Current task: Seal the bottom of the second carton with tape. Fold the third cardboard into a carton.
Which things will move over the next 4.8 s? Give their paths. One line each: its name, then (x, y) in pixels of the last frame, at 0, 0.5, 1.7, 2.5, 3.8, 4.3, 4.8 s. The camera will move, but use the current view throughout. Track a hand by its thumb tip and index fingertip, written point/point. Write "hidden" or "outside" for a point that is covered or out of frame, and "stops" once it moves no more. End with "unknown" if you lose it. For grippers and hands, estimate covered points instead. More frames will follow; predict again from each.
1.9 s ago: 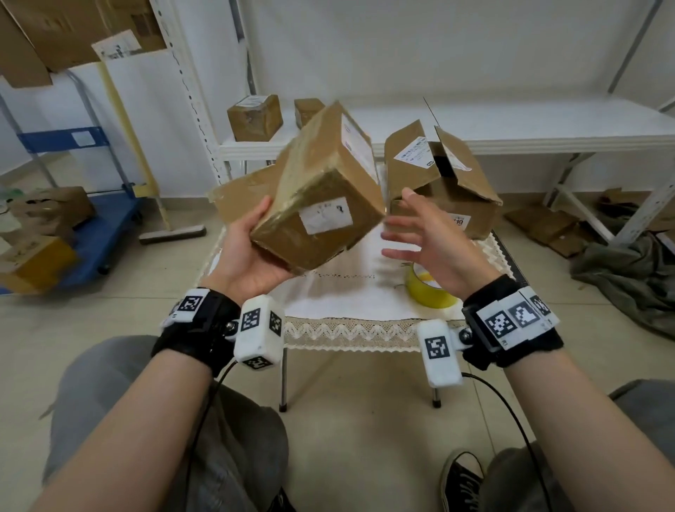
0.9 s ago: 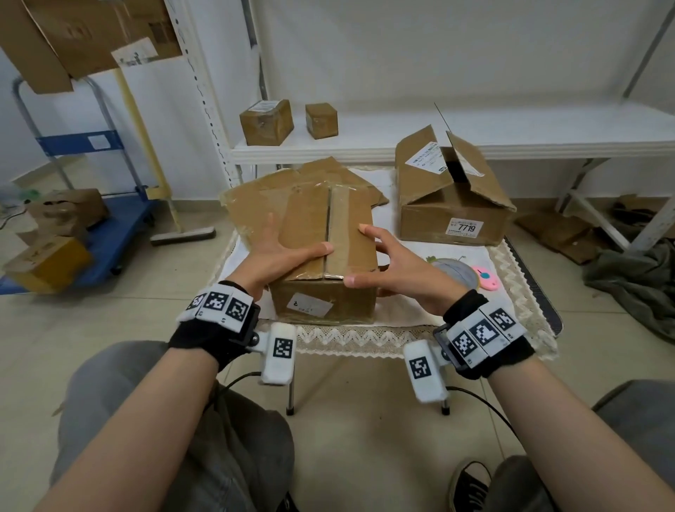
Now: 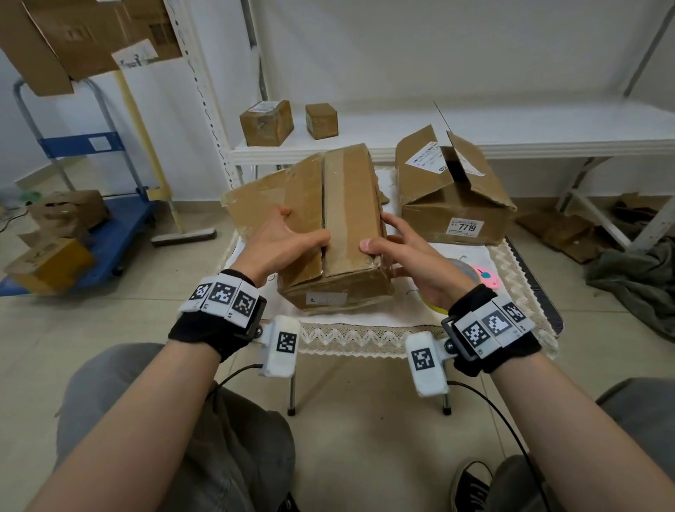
small cardboard carton with white labels: (334, 230) (354, 216) (347, 195) (354, 194) hidden hidden hidden
plain brown carton with old clear tape: (269, 198) (269, 198) (271, 196) (197, 130) (335, 147) (321, 149) (326, 193)
left hand: (335, 237)/(295, 212) (292, 190)/(294, 192) (262, 216)/(254, 215) (182, 185)/(167, 172) (273, 206)/(244, 180) (285, 202)/(244, 177) (278, 177)/(264, 183)
right hand: (360, 242)/(378, 213) (391, 204)/(393, 211) (379, 173)/(372, 197) (369, 190)/(364, 211) (442, 208)/(443, 199) (429, 216)/(435, 175) (421, 182)/(430, 152)

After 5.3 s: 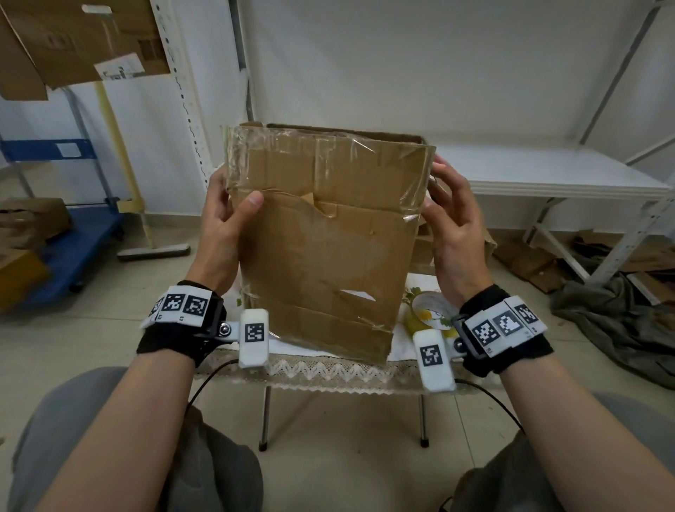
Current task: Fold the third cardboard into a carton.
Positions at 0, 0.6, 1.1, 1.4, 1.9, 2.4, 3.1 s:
plain brown carton with old clear tape: (329, 241) (340, 243) (338, 252) (338, 260) (340, 263) (337, 259) (324, 161)
left hand: (262, 195)/(246, 171) (273, 181)/(271, 170) (276, 188)/(258, 146) (274, 185)/(262, 144) (338, 222)/(325, 183) (344, 235)/(337, 174) (244, 145)/(286, 160)
right hand: (420, 200)/(426, 169) (442, 185)/(400, 186) (412, 203)/(431, 152) (412, 197)/(389, 172) (410, 197)/(390, 197) (441, 175)/(427, 157) (415, 210)/(400, 195)

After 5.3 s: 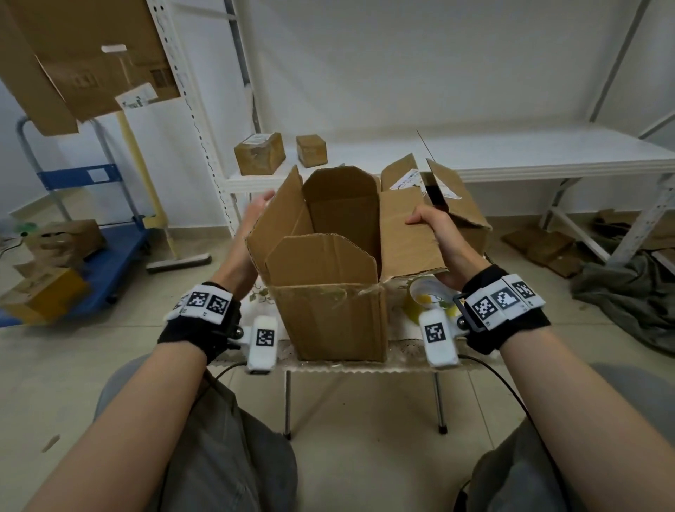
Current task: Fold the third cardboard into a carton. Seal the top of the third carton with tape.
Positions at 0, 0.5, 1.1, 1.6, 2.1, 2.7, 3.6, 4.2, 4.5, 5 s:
plain brown carton with old clear tape: (335, 269) (344, 280) (345, 280) (341, 283) (342, 287) (348, 288) (350, 297) stops
yellow tape roll: (429, 297) (429, 297) (429, 297) (429, 297) (429, 297) (429, 297) (369, 196) (371, 198) (367, 198) (362, 197)
left hand: (273, 215)/(292, 227) (273, 212)/(289, 229) (334, 280)/(321, 179) (344, 278)/(344, 225) (313, 219)/(288, 185) (373, 249)/(359, 218) (379, 242)/(345, 164) (372, 204)/(365, 176) (356, 184)/(355, 180) (334, 179)/(336, 182)
right hand: (403, 216)/(397, 224) (412, 232)/(413, 226) (411, 230)/(432, 199) (405, 187)/(407, 190) (346, 237)/(345, 218) (423, 246)/(414, 231) (380, 194)/(392, 170) (368, 191)/(377, 188) (365, 190)/(373, 190) (362, 219)/(358, 208)

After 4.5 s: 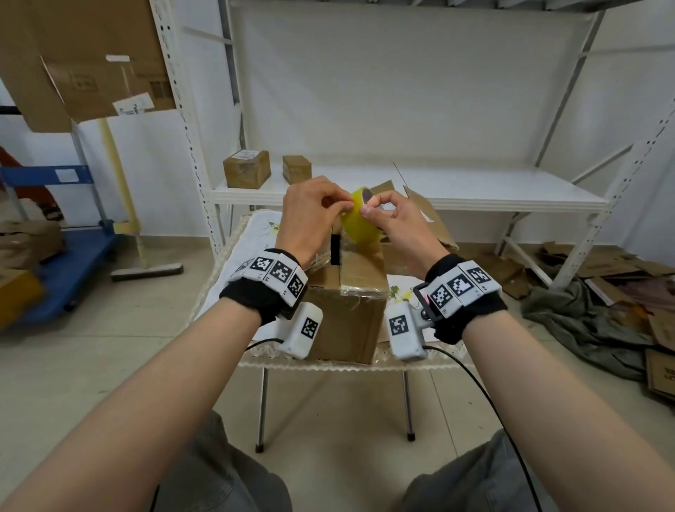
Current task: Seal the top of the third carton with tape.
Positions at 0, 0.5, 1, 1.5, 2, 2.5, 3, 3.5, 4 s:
left hand: (354, 201)/(352, 197) (333, 195)/(335, 198) (330, 198)/(333, 202) (331, 198)/(332, 195) (344, 195)/(344, 190) (339, 191)/(339, 196) (345, 196)/(338, 193) (340, 206)/(333, 200) (338, 205)/(335, 202)
right hand: (360, 207)/(366, 207) (356, 231)/(352, 221) (353, 231)/(347, 211) stops

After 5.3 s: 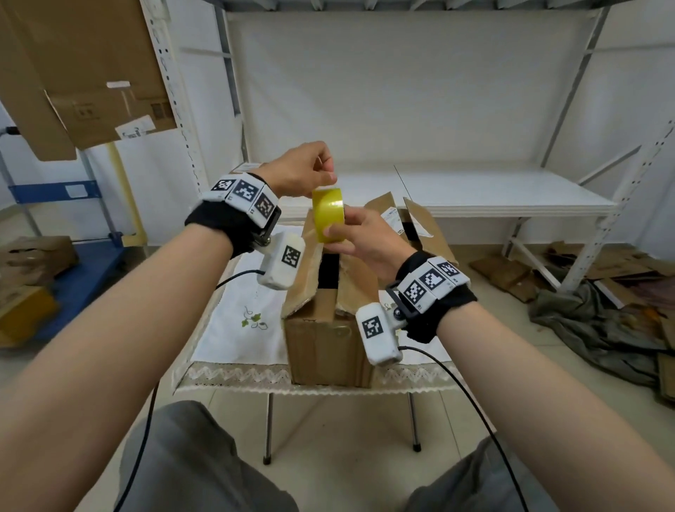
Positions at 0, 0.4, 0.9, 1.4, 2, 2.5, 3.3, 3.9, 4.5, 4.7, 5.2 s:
yellow tape roll: (328, 214) (332, 230) (338, 234) (336, 232) (338, 228) (337, 226) (340, 228) (334, 229) (336, 235) (338, 244) (337, 244)
left hand: (335, 175)/(330, 171) (340, 200)/(337, 195) (339, 220)/(343, 219) (338, 224)/(340, 224) (336, 237)/(333, 238) (329, 235)/(331, 233) (329, 196)/(350, 220) (325, 196)/(350, 224) (326, 202)/(351, 238) (326, 203)/(348, 229) (335, 204)/(341, 243)
right hand: (327, 233)/(322, 223) (330, 248)/(327, 247) (339, 226)/(336, 235) (335, 231)/(336, 230) (338, 215)/(340, 224) (330, 224)/(335, 231) (333, 221)/(332, 232) (327, 235)/(323, 238) (330, 237)/(328, 243) (330, 241)/(328, 247) (335, 263)/(331, 259)

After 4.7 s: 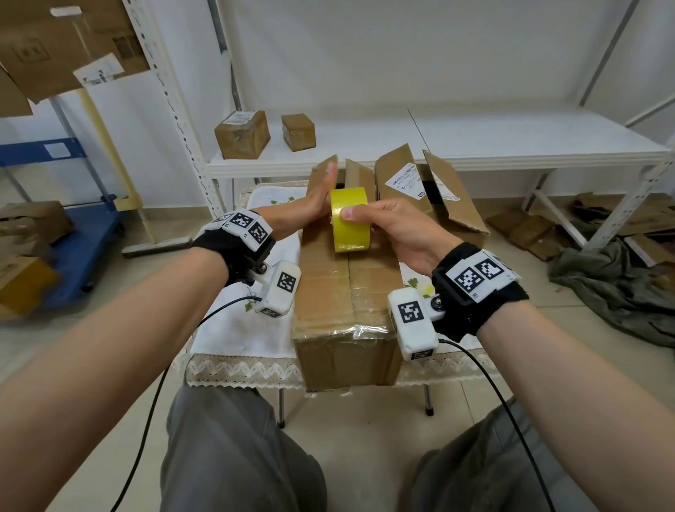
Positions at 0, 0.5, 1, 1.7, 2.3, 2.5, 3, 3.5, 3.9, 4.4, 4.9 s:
plain brown carton with old clear tape: (346, 304) (350, 305) (351, 308) (351, 315) (349, 322) (350, 323) (349, 335) (351, 333) (351, 335) (354, 356) (353, 404)
yellow tape roll: (350, 219) (350, 219) (351, 233) (351, 231) (351, 234) (351, 241) (352, 271) (361, 280) (362, 275) (357, 286) (365, 322)
left hand: (334, 164)/(361, 195) (346, 166)/(353, 212) (343, 173)/(360, 193) (328, 181)/(363, 217) (333, 177)/(370, 225) (332, 179)/(370, 218) (336, 187)/(360, 215) (352, 247)/(370, 224) (331, 248)/(339, 251) (345, 268)/(342, 274) (356, 285)/(344, 292)
right hand: (341, 215)/(338, 222) (347, 242)/(343, 237) (347, 239)/(343, 236) (346, 245)/(345, 243) (350, 238)/(347, 239) (347, 232)/(347, 240) (340, 235)/(341, 247) (344, 253)/(325, 259) (344, 255)/(331, 255) (344, 267)/(331, 259) (353, 291)/(339, 285)

